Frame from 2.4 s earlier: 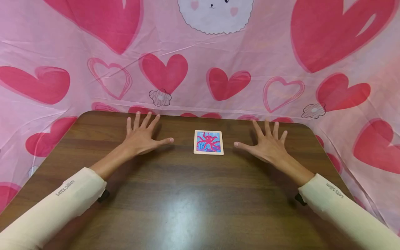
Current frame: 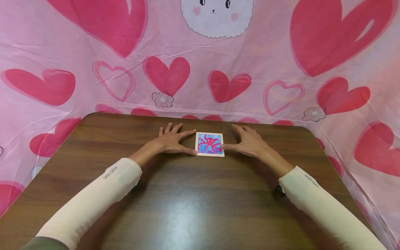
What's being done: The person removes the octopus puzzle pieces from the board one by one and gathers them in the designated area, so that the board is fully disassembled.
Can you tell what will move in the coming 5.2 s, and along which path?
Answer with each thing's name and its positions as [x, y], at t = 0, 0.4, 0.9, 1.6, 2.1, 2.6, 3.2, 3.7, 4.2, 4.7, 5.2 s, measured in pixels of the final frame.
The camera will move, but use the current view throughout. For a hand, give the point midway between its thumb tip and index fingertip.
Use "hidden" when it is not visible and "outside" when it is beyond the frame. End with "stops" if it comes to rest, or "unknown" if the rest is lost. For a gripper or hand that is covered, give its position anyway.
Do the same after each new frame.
right hand: [228, 135] [225, 137] [220, 137] [212, 137] [207, 139] [204, 139] [203, 140] [203, 141] [202, 140] [203, 134] [207, 134]

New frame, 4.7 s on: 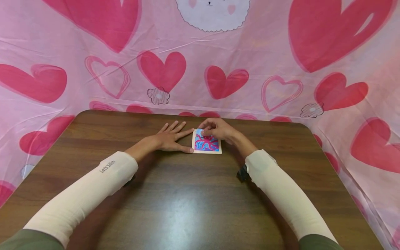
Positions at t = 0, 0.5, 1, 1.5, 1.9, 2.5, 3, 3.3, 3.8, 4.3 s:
blue and pink corner puzzle piece: [200, 133] [203, 132] [212, 132] [224, 132] [232, 135] [236, 135] stops
right hand: [200, 131] [204, 131] [213, 131] [226, 130] [234, 133] [237, 131] stops

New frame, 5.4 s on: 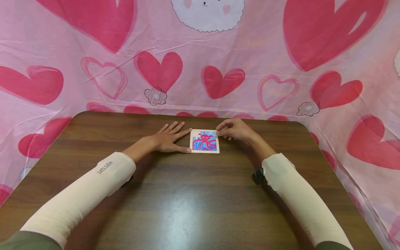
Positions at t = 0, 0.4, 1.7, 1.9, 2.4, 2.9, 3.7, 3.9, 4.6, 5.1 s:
octopus head edge puzzle piece: [205, 134] [205, 134] [205, 134] [205, 134] [204, 134] [204, 134] [204, 133] [204, 133] [205, 131] [215, 128]
right hand: [217, 132] [210, 134] [203, 137] [203, 137] [202, 138] [202, 138] [201, 136] [202, 133] [205, 131] [217, 129]

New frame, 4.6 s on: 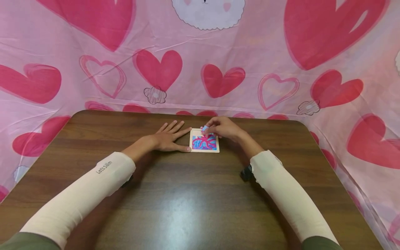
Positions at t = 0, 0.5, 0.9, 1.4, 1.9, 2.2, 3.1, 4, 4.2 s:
octopus head edge puzzle piece: [205, 130] [215, 127] [223, 128] [237, 130] [245, 133] [244, 134] [245, 135] hidden hidden
right hand: [205, 130] [217, 128] [225, 128] [238, 128] [247, 130] [247, 131] [246, 130] [226, 130] [220, 131]

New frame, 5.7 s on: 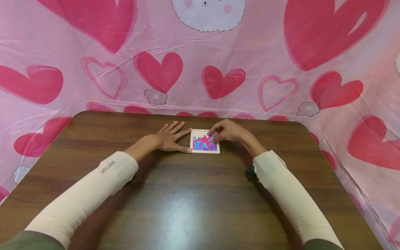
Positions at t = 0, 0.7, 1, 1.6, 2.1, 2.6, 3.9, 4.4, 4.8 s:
light blue corner puzzle piece: [212, 135] [213, 135] [211, 133] [213, 131] [221, 132] [229, 133] [257, 135] stops
right hand: [210, 139] [210, 139] [210, 136] [212, 131] [221, 129] [229, 129] [258, 131] stops

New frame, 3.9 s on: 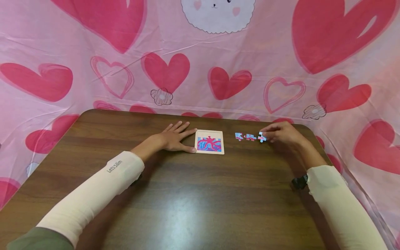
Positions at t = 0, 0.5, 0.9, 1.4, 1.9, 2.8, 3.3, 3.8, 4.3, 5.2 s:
right hand: [263, 133] [263, 136] [262, 136] [261, 136] [262, 131] [229, 134] [215, 137] [207, 141] stops

